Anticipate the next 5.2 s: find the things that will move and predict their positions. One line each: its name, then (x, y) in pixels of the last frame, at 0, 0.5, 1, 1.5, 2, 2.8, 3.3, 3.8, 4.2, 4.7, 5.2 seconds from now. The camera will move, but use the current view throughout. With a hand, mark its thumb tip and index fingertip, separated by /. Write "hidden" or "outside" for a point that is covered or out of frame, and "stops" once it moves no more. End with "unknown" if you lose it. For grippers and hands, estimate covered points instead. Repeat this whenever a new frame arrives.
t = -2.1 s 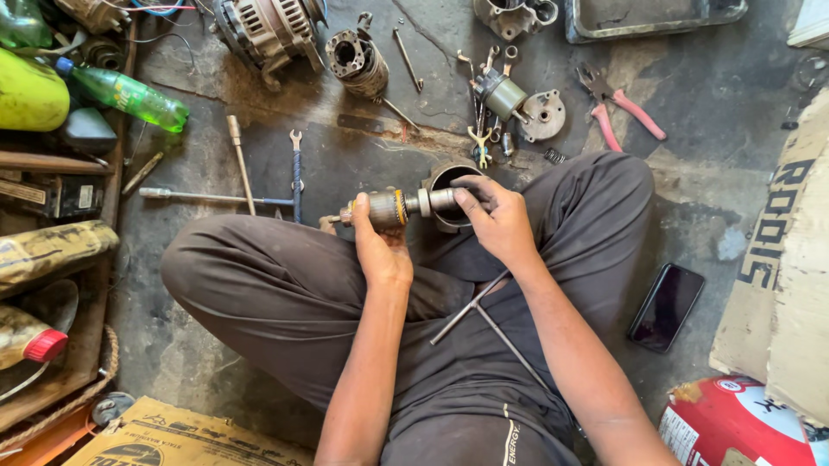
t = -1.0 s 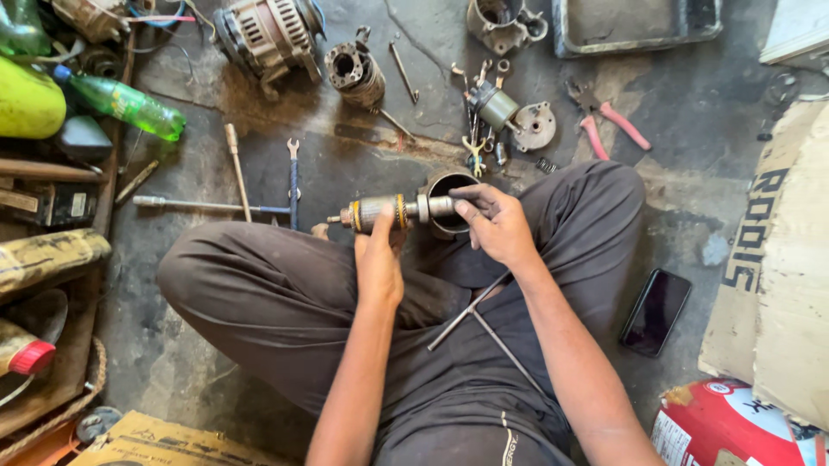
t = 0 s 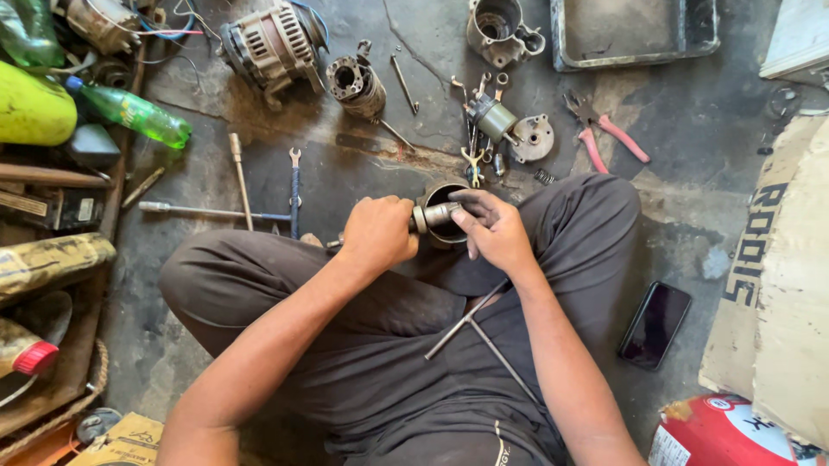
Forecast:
starter motor armature with pinion gear: (398, 225) (414, 227) (419, 234) (419, 226) (414, 234) (407, 239) (401, 235) (393, 238) (388, 230) stops
left hand: (411, 231)/(404, 220) (433, 233)/(425, 219) (444, 246)/(431, 224) (457, 240)/(435, 210) (447, 250)/(427, 220) (443, 255)/(419, 228) (435, 251)/(415, 220) (425, 253)/(404, 225) (421, 245)/(400, 219) (420, 246)/(398, 220) (416, 246)/(394, 227)
right hand: (459, 216)/(454, 197) (473, 214)/(472, 203) (484, 214)/(482, 214) (476, 220)/(475, 198) (466, 225)/(463, 211) (454, 236)/(453, 213) (448, 240)/(446, 209) (441, 241)/(440, 215) (446, 230)/(446, 200) (452, 225)/(450, 204) (450, 223)/(446, 209)

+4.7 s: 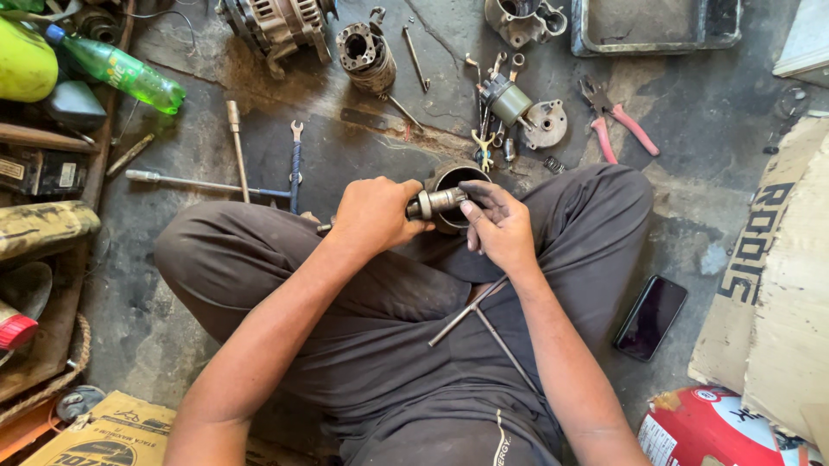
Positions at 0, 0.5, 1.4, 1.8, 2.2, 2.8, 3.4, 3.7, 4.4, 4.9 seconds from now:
starter motor armature with pinion gear: (399, 211) (398, 210) (396, 216) (395, 217) (394, 212) (382, 205) (367, 200) (367, 194) stops
left hand: (432, 227)/(412, 199) (427, 227)/(406, 206) (405, 221)/(404, 213) (405, 219)/(405, 212) (405, 216)/(406, 206) (395, 207)/(397, 200) (385, 209)/(382, 189) (381, 199)/(383, 188) (385, 194)/(385, 187) (381, 192)/(383, 184)
right hand: (466, 207)/(464, 187) (464, 205)/(461, 191) (463, 209)/(461, 189) (458, 213)/(456, 193) (457, 206)/(454, 190) (448, 202)/(443, 187) (432, 191)/(426, 186) (434, 182)/(427, 181) (434, 182)/(429, 178) (433, 182)/(433, 187)

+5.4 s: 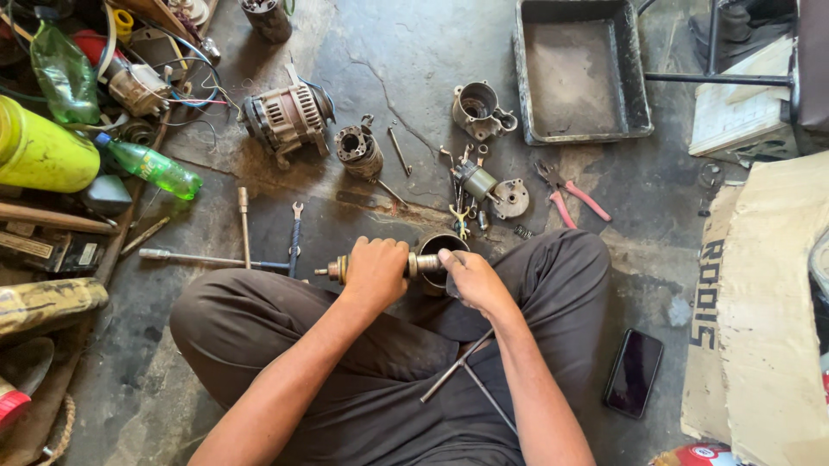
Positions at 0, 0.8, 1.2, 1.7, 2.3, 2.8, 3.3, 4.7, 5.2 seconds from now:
right hand: (442, 251)/(440, 271) (445, 256)/(439, 265) (446, 247)/(442, 272) (456, 266)/(462, 245) (449, 262)/(443, 258) (449, 257)/(441, 257) (448, 261)/(443, 251) (450, 262)/(449, 250) (446, 255)/(444, 249)

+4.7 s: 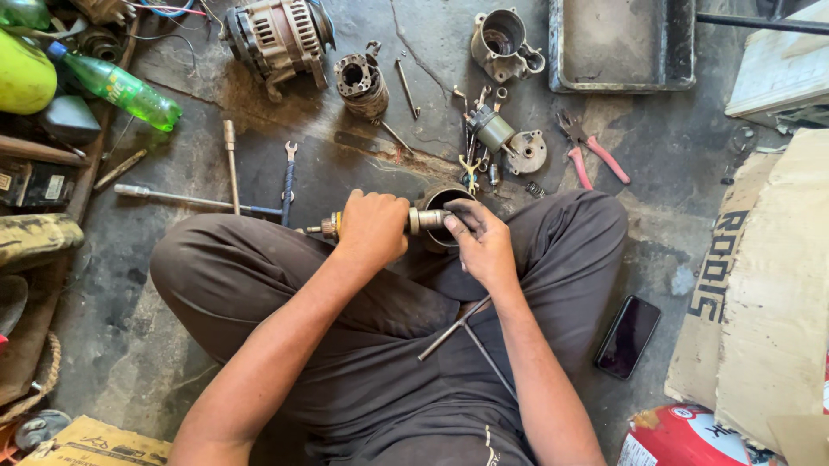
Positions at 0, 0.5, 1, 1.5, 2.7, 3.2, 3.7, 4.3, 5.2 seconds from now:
steel T-handle socket wrench: (479, 346) (479, 346) (479, 346) (479, 346) (479, 346) (479, 346) (497, 338) (586, 129) (586, 126)
right hand: (449, 221)/(449, 207) (446, 213)/(444, 206) (452, 210)/(446, 208) (447, 227)/(447, 210) (463, 218)/(460, 200) (521, 369)/(534, 357) (539, 421)/(547, 393) (617, 171)/(614, 172) (575, 187)/(582, 176)

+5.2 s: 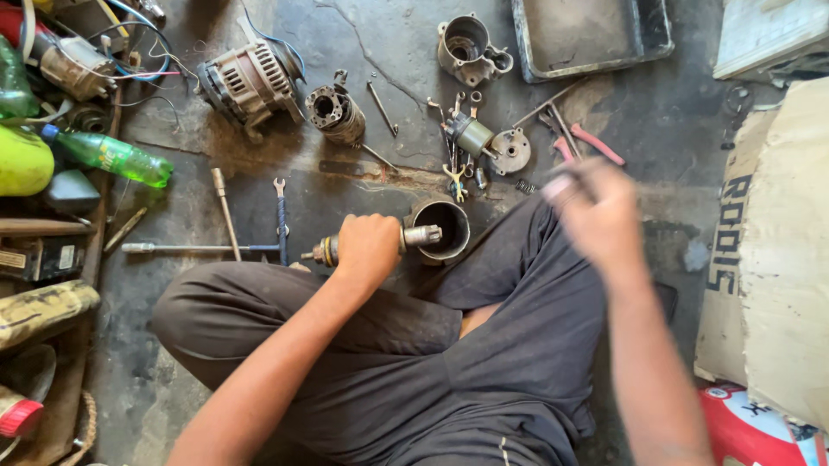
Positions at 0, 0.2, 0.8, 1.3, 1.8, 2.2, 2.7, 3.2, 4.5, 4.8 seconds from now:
starter motor armature with pinion gear: (374, 243) (371, 240) (372, 241) (374, 244) (375, 244) (377, 245) (374, 240) (377, 243) (429, 280) (436, 282)
left hand: (391, 246)/(387, 242) (386, 243)/(384, 240) (394, 253)/(383, 237) (392, 251)/(389, 239) (390, 249)/(389, 245) (391, 249)/(388, 242) (390, 245)/(389, 239) (391, 242)/(390, 241) (453, 296)/(440, 264) (453, 303)/(441, 269)
right hand: (555, 189)/(560, 176) (443, 256)/(446, 223) (433, 244)/(436, 219) (441, 239)/(443, 219) (442, 246)/(447, 218) (440, 242)/(441, 218) (442, 234)/(441, 224) (440, 253)/(442, 224) (438, 284)/(446, 243) (433, 282)/(460, 259)

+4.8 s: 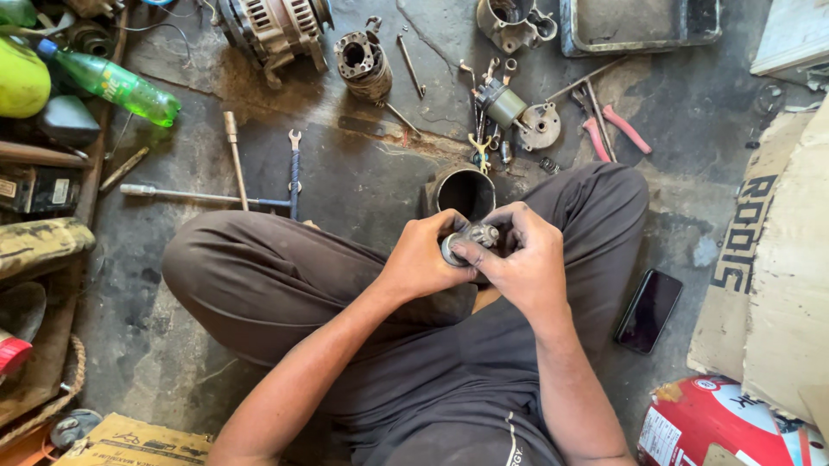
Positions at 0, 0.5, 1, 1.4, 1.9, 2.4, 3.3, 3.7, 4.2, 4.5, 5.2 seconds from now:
right hand: (458, 247)/(488, 226) (471, 242)/(487, 226) (460, 248)/(479, 231) (458, 258)/(466, 236) (466, 251)/(481, 231) (463, 233)/(472, 226) (487, 225)/(490, 202) (485, 236)/(491, 218) (496, 241)/(499, 216) (494, 247)/(493, 223) (487, 239)/(502, 227)

